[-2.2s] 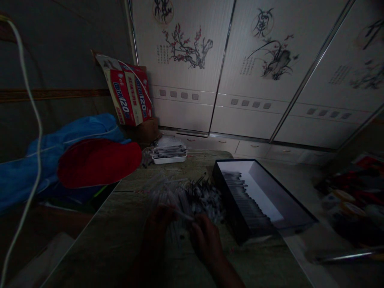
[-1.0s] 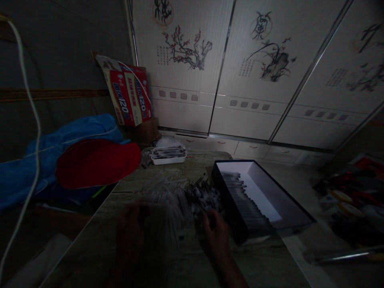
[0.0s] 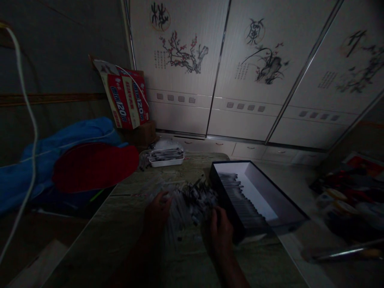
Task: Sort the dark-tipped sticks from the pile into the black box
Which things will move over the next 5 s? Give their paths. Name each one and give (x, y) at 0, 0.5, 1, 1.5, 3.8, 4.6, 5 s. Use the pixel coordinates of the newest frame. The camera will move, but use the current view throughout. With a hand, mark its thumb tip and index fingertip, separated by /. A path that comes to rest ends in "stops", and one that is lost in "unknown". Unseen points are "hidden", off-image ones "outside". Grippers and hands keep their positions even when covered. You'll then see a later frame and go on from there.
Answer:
clear dark-tipped stick: (216, 209) (233, 180) (230, 184) (230, 183) hidden hidden hidden
clear dark-tipped stick: hidden hidden hidden hidden (184, 213) (184, 203) (205, 187)
left hand: (170, 198)/(169, 193) (171, 221)/(175, 213) (170, 220)/(174, 213) (170, 219)/(174, 213) (184, 215)/(181, 216) (181, 207)/(176, 207) (160, 184)/(161, 190)
right hand: (214, 212)/(211, 209) (234, 182)/(232, 182) (227, 194)/(223, 190) (226, 194)/(223, 192) (191, 218)/(188, 223) (190, 212)/(187, 213) (203, 193)/(200, 195)

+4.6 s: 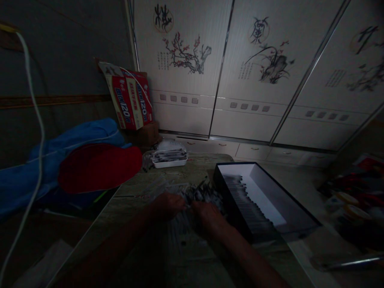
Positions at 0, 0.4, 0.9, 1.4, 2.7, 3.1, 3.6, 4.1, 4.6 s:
clear dark-tipped stick: (188, 206) (210, 189) (192, 195) (186, 199) stops
left hand: (185, 209)/(181, 210) (165, 185)/(165, 192) (167, 189)/(169, 189) (174, 191)/(173, 192) (177, 192)/(175, 194) stops
right hand: (196, 215)/(192, 215) (208, 195)/(206, 198) (193, 197)/(189, 203) (192, 202)/(190, 205) (196, 197)/(193, 202) (196, 198)/(194, 206) (195, 200)/(193, 199) (195, 200)/(194, 201) (194, 201)/(194, 203)

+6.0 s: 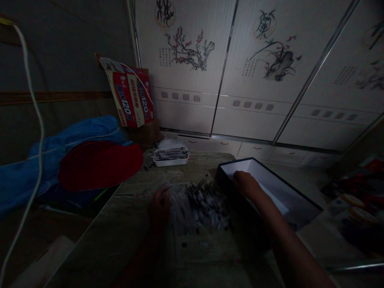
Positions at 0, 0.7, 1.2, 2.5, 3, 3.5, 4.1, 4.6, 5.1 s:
left hand: (167, 193)/(168, 189) (167, 193)/(168, 190) (167, 193)/(168, 190) (176, 192)/(181, 200) unknown

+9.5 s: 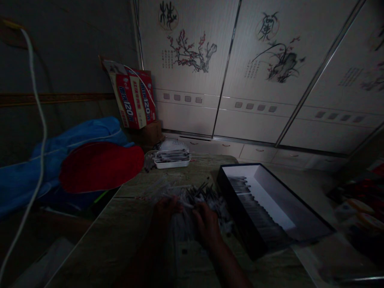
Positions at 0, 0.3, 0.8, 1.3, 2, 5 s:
clear dark-tipped stick: (188, 206) (188, 206) (188, 205) (189, 206) (208, 206) (241, 181)
left hand: (179, 196)/(178, 203) (178, 196)/(178, 202) (178, 195)/(177, 201) (175, 195)/(176, 200) (154, 191)/(159, 197) (172, 199)/(173, 194)
right hand: (195, 211)/(193, 210) (196, 210)/(192, 212) (196, 210)/(195, 210) (198, 211)/(195, 211) (206, 208)/(205, 211) (240, 188)/(237, 188)

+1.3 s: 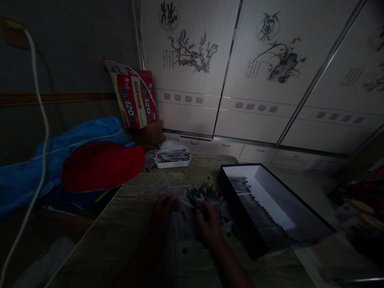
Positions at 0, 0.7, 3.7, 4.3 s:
clear dark-tipped stick: (190, 206) (208, 206) (242, 181) hidden
left hand: (176, 194)/(176, 200) (155, 191)/(160, 197) (173, 199)/(173, 193) (180, 204)/(183, 197)
right hand: (199, 211)/(196, 211) (207, 207)/(205, 211) (241, 188)/(238, 188) (214, 193)/(217, 192)

